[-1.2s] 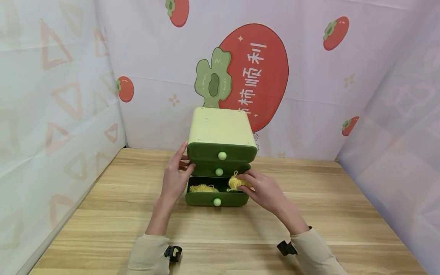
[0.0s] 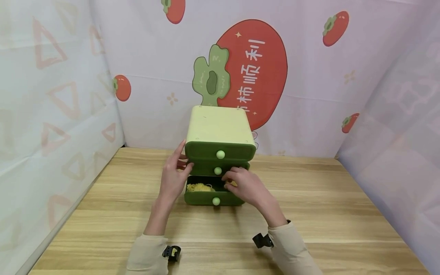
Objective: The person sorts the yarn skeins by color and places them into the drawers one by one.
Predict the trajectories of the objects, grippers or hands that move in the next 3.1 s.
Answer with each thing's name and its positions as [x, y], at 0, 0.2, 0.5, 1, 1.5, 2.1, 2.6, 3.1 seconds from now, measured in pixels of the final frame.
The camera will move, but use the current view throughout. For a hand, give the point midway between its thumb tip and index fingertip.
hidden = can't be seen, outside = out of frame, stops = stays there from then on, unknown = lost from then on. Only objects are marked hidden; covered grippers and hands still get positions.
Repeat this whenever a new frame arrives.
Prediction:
dark green drawer with round knob: [216, 196] [216, 196] [216, 196] [215, 197] [215, 195] [216, 188] [216, 184] [216, 183]
right hand: [223, 186] [222, 188] [215, 199] [212, 207] [213, 204] [216, 194] [216, 187] [214, 189]

